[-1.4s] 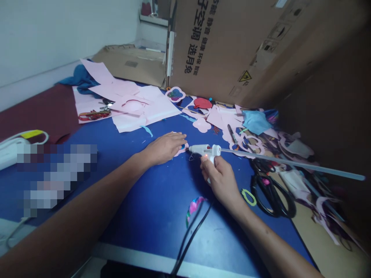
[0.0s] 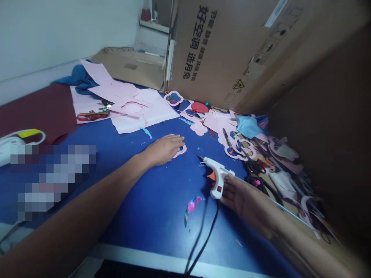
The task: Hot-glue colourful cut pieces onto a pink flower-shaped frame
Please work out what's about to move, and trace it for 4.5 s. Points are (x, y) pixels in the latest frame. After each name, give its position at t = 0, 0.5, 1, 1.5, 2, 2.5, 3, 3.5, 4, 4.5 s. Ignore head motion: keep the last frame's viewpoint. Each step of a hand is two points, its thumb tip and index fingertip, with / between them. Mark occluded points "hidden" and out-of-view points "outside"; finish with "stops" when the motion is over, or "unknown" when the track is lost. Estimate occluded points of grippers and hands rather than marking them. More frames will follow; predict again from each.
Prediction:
white hot glue gun: (219, 173) (204, 197) stops
right hand: (225, 172)/(215, 176) (209, 178)/(194, 164) (193, 162)/(183, 154) (198, 158)/(186, 148) (195, 156)/(185, 147) (193, 154)/(184, 146) (195, 152)/(185, 146) (198, 151)/(188, 146) (192, 157)/(183, 150) (193, 157)/(184, 149)

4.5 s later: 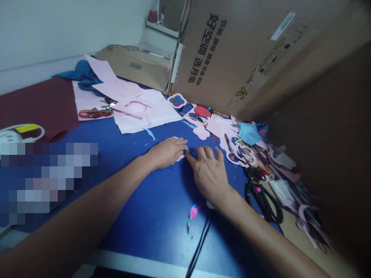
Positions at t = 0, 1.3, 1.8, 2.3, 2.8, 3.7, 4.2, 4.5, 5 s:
pink flower frame with magenta and green pieces: (181, 154) (181, 154) (177, 149) (180, 154) (199, 143) (222, 171) (222, 185) stops
left hand: (182, 152)/(188, 149) (169, 138)/(175, 131) (169, 143)/(174, 133) (181, 141)/(189, 126) (187, 127)/(179, 128) (202, 136)/(190, 138) (205, 145)/(192, 145) (206, 143)/(192, 144) (207, 147)/(193, 146)
right hand: (197, 161)/(187, 153) (215, 156)/(206, 145) (181, 146)/(187, 140) (191, 148)/(185, 130) (193, 140)/(193, 136) (203, 141)/(200, 149) (198, 145)/(197, 151) (199, 143)/(200, 151) (201, 141)/(199, 148)

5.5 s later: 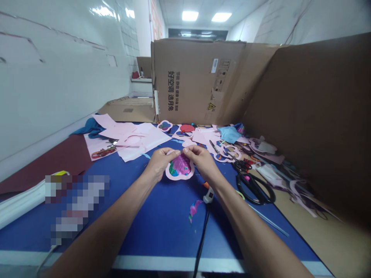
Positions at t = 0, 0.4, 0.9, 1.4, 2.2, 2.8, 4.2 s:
pink flower frame with magenta and green pieces: (180, 166) (181, 160) (180, 152) (180, 151) (176, 154) (174, 152) (178, 152)
left hand: (185, 152)/(177, 155) (179, 147)/(174, 154) (177, 144)/(173, 152) (178, 144)/(176, 146) (174, 142)/(169, 151) (170, 140)/(168, 148) (176, 142)/(174, 149)
right hand: (182, 149)/(185, 155) (185, 146)/(186, 153) (188, 144)/(191, 154) (188, 144)/(190, 154) (183, 148)/(187, 158) (181, 149)/(186, 157) (186, 146)/(188, 142)

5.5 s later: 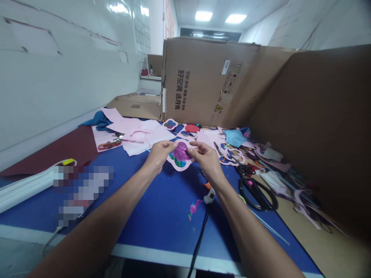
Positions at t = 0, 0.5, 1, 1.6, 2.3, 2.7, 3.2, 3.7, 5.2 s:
pink flower frame with magenta and green pieces: (180, 155) (178, 153) (182, 154) (181, 151) (183, 145) (180, 146) (177, 165) (179, 167) (182, 164)
left hand: (181, 143)/(178, 148) (178, 141)/(177, 147) (181, 142)/(180, 148) (179, 139)/(178, 149) (181, 143)/(180, 147) (178, 140)/(176, 143) (179, 156)/(175, 159) (177, 160)/(181, 161) (182, 174)/(184, 164)
right hand: (186, 148)/(189, 145) (186, 149)/(188, 144) (187, 148)/(190, 144) (188, 147)/(190, 143) (189, 147)/(192, 144) (182, 154)/(183, 148) (194, 146)/(196, 142) (196, 146)/(196, 142) (196, 159)/(189, 154)

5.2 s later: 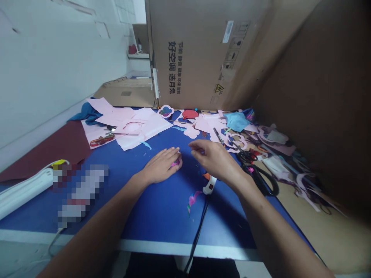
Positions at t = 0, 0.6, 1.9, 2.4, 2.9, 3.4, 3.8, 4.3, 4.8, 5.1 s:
white hot glue gun: (210, 181) (210, 181) (208, 169) (217, 156) (205, 154) (205, 154) (207, 155) (207, 155) (207, 158) (203, 158)
pink flower frame with magenta and green pieces: (175, 162) (169, 159) (169, 159) (169, 159) (171, 155) (174, 153) (175, 153) (175, 152) (173, 153) (172, 153)
left hand: (179, 166)/(182, 155) (182, 170)/(183, 154) (207, 186)/(203, 185) (194, 179)/(193, 172) (165, 169)/(174, 166) (174, 165)/(176, 161) (174, 165)/(176, 164) (172, 163)/(176, 164) stops
right hand: (193, 150)/(185, 146) (194, 178)/(185, 173) (213, 183)/(211, 189) (211, 163)/(208, 168) (198, 162)/(197, 168) (197, 161)/(196, 167) (198, 161)/(196, 167) (197, 162)/(197, 169) (201, 162)/(204, 176) (198, 162)/(203, 176)

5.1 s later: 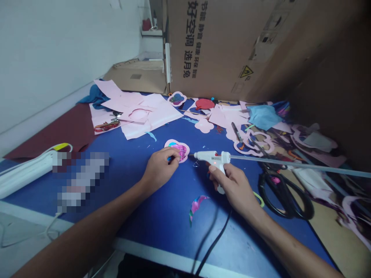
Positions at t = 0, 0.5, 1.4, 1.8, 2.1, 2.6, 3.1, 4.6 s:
right hand: (209, 164)/(212, 179) (204, 161)/(207, 174) (204, 160)/(212, 173) (205, 160)/(212, 171) (204, 161)/(212, 172) (205, 164)/(213, 173) (205, 166)/(213, 175) (206, 172)/(217, 183)

